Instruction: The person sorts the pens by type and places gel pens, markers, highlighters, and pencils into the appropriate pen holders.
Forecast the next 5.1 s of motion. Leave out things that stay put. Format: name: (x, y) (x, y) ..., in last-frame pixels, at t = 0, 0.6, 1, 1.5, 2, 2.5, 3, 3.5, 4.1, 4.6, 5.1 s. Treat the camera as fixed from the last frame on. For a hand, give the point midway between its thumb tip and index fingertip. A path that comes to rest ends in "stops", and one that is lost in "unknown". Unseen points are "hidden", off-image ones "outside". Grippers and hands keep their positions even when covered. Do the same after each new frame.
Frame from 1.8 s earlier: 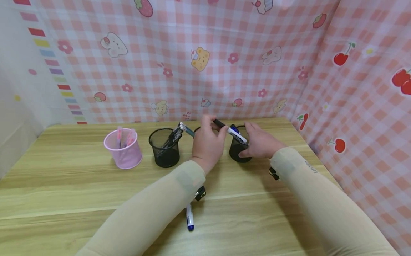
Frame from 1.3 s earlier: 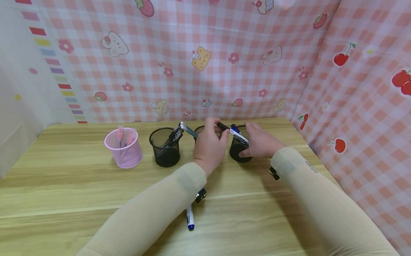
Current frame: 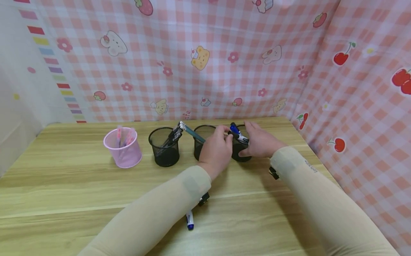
white marker with blue cap: (189, 216) (189, 216) (189, 216) (189, 216) (189, 216) (175, 206) (175, 207) (175, 206) (175, 206) (175, 207) (185, 195)
left hand: (229, 131) (228, 130) (227, 130) (220, 147) (196, 166) (187, 187) (187, 185) (188, 184) (187, 185) (187, 186) (194, 169)

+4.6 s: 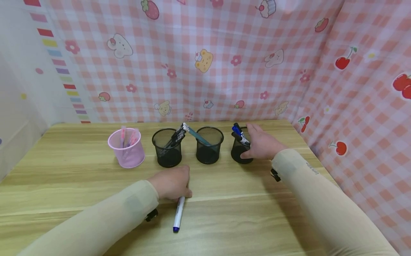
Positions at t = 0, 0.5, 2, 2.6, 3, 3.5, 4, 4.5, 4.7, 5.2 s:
white marker with blue cap: (180, 205) (190, 193) (218, 141) (223, 132) (225, 130) (227, 130) (231, 133) (234, 134) (236, 136) (239, 137)
left hand: (189, 186) (196, 170) (207, 127) (211, 122) (213, 121) (216, 122) (220, 124) (223, 125) (224, 127) (228, 130)

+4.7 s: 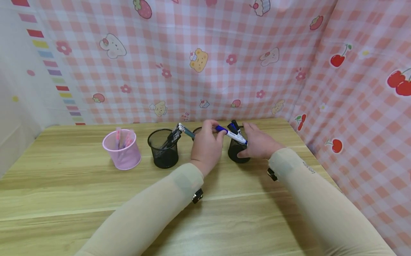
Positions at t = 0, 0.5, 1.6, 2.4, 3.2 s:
white marker with blue cap: (232, 135) (236, 137) (240, 139) stops
left hand: (220, 127) (224, 129) (228, 131) (232, 135) (232, 151)

